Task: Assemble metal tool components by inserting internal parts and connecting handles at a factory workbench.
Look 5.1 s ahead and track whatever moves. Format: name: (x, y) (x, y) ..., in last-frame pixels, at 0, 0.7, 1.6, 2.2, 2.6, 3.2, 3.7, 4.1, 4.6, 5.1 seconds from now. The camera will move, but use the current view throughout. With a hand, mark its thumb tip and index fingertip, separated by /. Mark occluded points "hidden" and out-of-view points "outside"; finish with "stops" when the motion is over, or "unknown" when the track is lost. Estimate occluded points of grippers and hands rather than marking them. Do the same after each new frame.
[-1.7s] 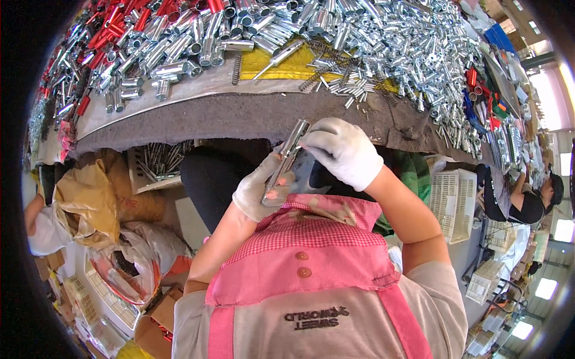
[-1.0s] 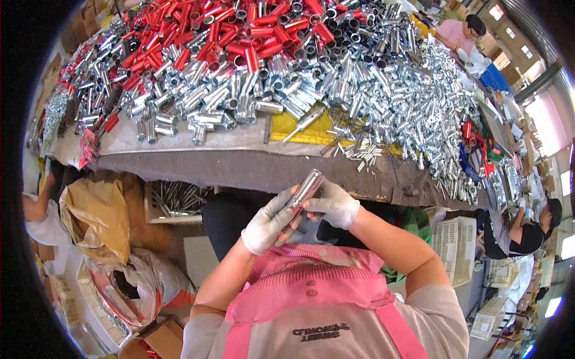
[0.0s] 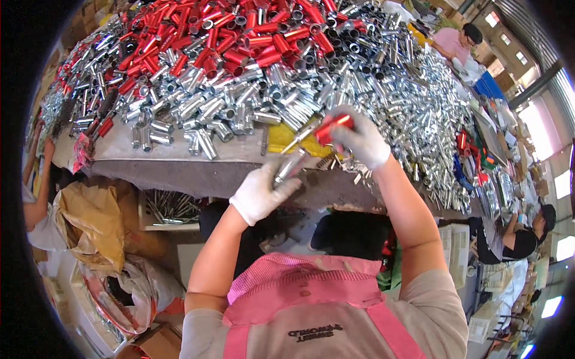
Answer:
steel barrel assembly: (284, 173) (279, 233) (264, 227) hidden hidden hidden hidden hidden (300, 286) (257, 181)
red metal sleeve: (333, 129) (307, 207) (278, 214) (287, 211) (338, 233) (327, 237) (343, 247) (318, 275) (318, 284) (311, 221)
coil spring: hidden hidden hidden (317, 190) (372, 231) (340, 224) (364, 240) (338, 273) hidden hidden
red pistol-grip handle: hidden hidden hidden hidden hidden (380, 263) (419, 241) (369, 267) (351, 276) (346, 243)
left hand: (297, 183)/(287, 163) (310, 233)/(308, 220) (284, 233)/(275, 207) (297, 231)/(294, 209) (341, 248)/(344, 225) (333, 249)/(329, 237) (343, 258)/(342, 245) (315, 286)/(319, 269) (314, 299)/(320, 288) (268, 198)/(222, 178)
right hand: (329, 130)/(328, 125) (320, 204)/(306, 189) (281, 220)/(271, 208) (326, 186)/(319, 177) (371, 238)/(369, 228) (376, 273)/(377, 268) (414, 256)/(417, 237) (370, 280)/(367, 267) (358, 273)/(354, 267) (334, 256)/(330, 237)

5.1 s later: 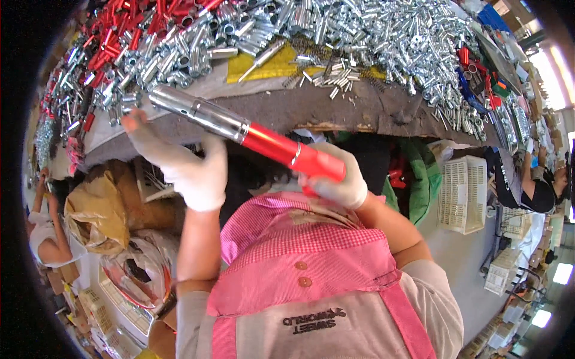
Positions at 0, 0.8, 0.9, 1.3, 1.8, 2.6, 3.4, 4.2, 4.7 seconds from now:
steel barrel assembly: (199, 112) (205, 110) (203, 107) (232, 114) (294, 130) (288, 117) (301, 129) (305, 160) (314, 162)
red metal sleeve: (270, 144) (269, 136) (271, 144) (262, 159) (262, 179) hidden hidden hidden hidden
red pistol-grip handle: (319, 166) (312, 158) (315, 177) (288, 188) (264, 170) (228, 141) (237, 156) (226, 187) (226, 188)
steel nozzle tip: hidden hidden hidden hidden (320, 90) (313, 98) (325, 108) hidden hidden
steel muzzle cap: hidden hidden hidden hidden hidden hidden (338, 87) (332, 145) (340, 149)
left hand: (202, 124)/(132, 113) (209, 85)/(223, 83) (204, 95)/(221, 88) (219, 112)/(237, 97) (287, 137)/(298, 128) (280, 133)/(285, 117) (296, 142)/(304, 129) (299, 175)/(305, 158) (302, 180)/(309, 162)
right hand: (302, 183)/(301, 162) (296, 171)/(297, 139) (314, 171)/(283, 167) (357, 52)/(356, 36) (343, 89)/(326, 78) (339, 38)/(332, 40) (356, 90)/(340, 79) (346, 149)/(323, 114) (358, 152)/(345, 104)

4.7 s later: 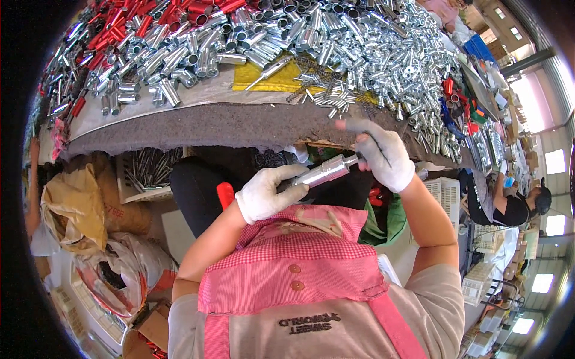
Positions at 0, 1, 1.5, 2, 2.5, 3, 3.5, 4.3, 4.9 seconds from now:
steel barrel assembly: (314, 176) (299, 170) (248, 190) (267, 195) hidden hidden hidden hidden (342, 320)
red metal sleeve: hidden hidden (289, 200) (282, 207) hidden hidden hidden hidden (358, 313)
red pistol-grip handle: (226, 195) (216, 208) (329, 210) (296, 215) (261, 190) hidden hidden (368, 163) (376, 305)
steel muzzle cap: (340, 165) (331, 147) (225, 183) hidden hidden hidden hidden hidden hidden
left hand: (303, 191)/(308, 175) (299, 182)/(297, 165) (210, 156)/(213, 156) (274, 190)/(281, 196) (259, 172)/(256, 169) (274, 183)/(270, 186) (259, 183)/(256, 185) (365, 176)/(360, 145) (285, 130)/(287, 120)
right hand: (356, 169)/(346, 126) (347, 143)/(322, 122) (320, 224)/(318, 197) (296, 221)/(298, 205) (263, 197)/(270, 190) (277, 204)/(281, 201) (268, 200)/(269, 196) (346, 208)/(363, 176) (352, 313)/(356, 315)

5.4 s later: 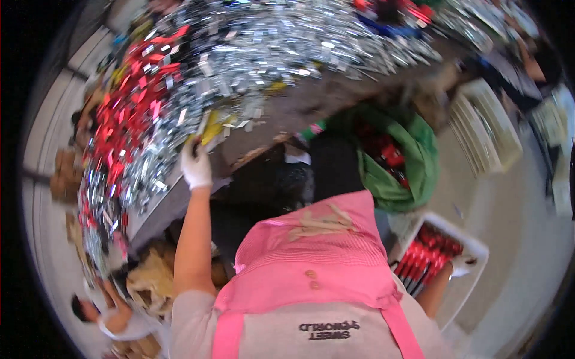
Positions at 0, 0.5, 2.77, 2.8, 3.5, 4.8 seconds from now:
steel piston rod: (201, 127) (197, 127) (196, 158) (196, 158) (203, 170) (211, 154)
slotted steel inner barrel: hidden hidden (200, 186) (200, 187) (199, 193) (210, 174)
left hand: (198, 145)/(197, 138) (197, 135)/(196, 135) (189, 172)/(197, 163) (189, 173)/(197, 164) (192, 181)/(205, 173) (200, 166)/(214, 164)
right hand: (473, 255)/(474, 258) (245, 130)/(241, 129) (216, 95)/(214, 93) (212, 90)/(212, 90) (191, 134)/(192, 132) (216, 128)/(210, 122)

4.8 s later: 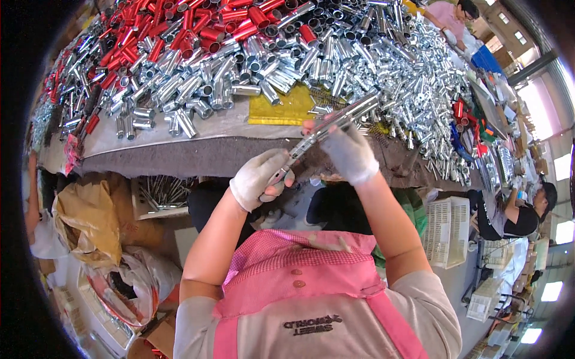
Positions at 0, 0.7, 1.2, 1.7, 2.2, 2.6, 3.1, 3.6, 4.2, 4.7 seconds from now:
slotted steel inner barrel: (285, 169) (293, 208) (282, 202) (284, 195) (280, 188) (263, 190) (267, 194) hidden hidden hidden
steel outer tube: (350, 113) (322, 189) (305, 173) (302, 159) (300, 164) (259, 134) (285, 151) (313, 177) (296, 198) (270, 192)
red metal sleeve: (307, 34) (307, 34) (307, 34) (307, 34) (307, 34) (312, 37) (339, 110) (340, 154) (319, 191) (283, 173)
left hand: (282, 154)/(292, 159) (306, 181)/(319, 184) (285, 180)/(296, 182) (285, 170)/(297, 166) (286, 179)/(290, 164) (255, 154)/(269, 151) (277, 164)/(284, 160) (308, 193)/(311, 182) (309, 217)/(300, 190) (294, 193)/(288, 183)
right hand: (331, 131)/(326, 118) (331, 159)/(316, 162) (350, 151)/(346, 144) (324, 166)/(319, 157) (294, 173)/(293, 168) (308, 42)/(317, 30) (354, 100)/(345, 98) (345, 155)/(337, 130) (317, 205)/(316, 187) (334, 124)/(331, 112)

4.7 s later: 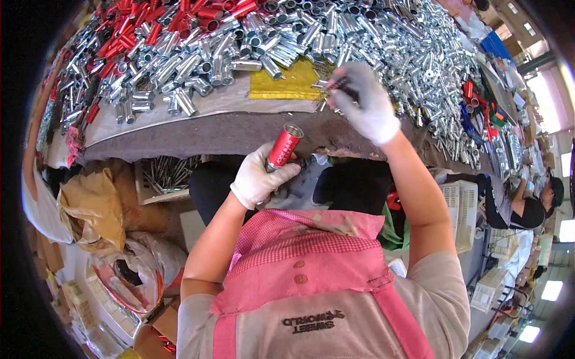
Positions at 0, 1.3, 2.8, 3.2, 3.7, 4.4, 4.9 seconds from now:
steel outer tube: (271, 166) hidden hidden (242, 172) (241, 141) (264, 134) (288, 137)
red metal sleeve: (285, 146) (332, 189) (312, 240) (303, 189) (285, 170) (298, 159) (294, 182)
coil spring: (337, 85) (344, 175) hidden hidden hidden hidden hidden
red pistol-grip handle: hidden (388, 205) (349, 216) (344, 213) (323, 192) (329, 185) (312, 216)
left hand: (296, 167)/(291, 157) (340, 206)/(335, 194) (307, 258)/(313, 247) (280, 180)/(279, 167) (221, 106)/(243, 92) (262, 100)/(277, 113) (277, 128)/(294, 120)
right hand: (338, 94)/(335, 81) (390, 210)/(392, 208) (354, 229)/(347, 225) (340, 191)/(329, 213) (313, 208)/(301, 190) (316, 200)/(315, 171) (415, 118)/(421, 114)

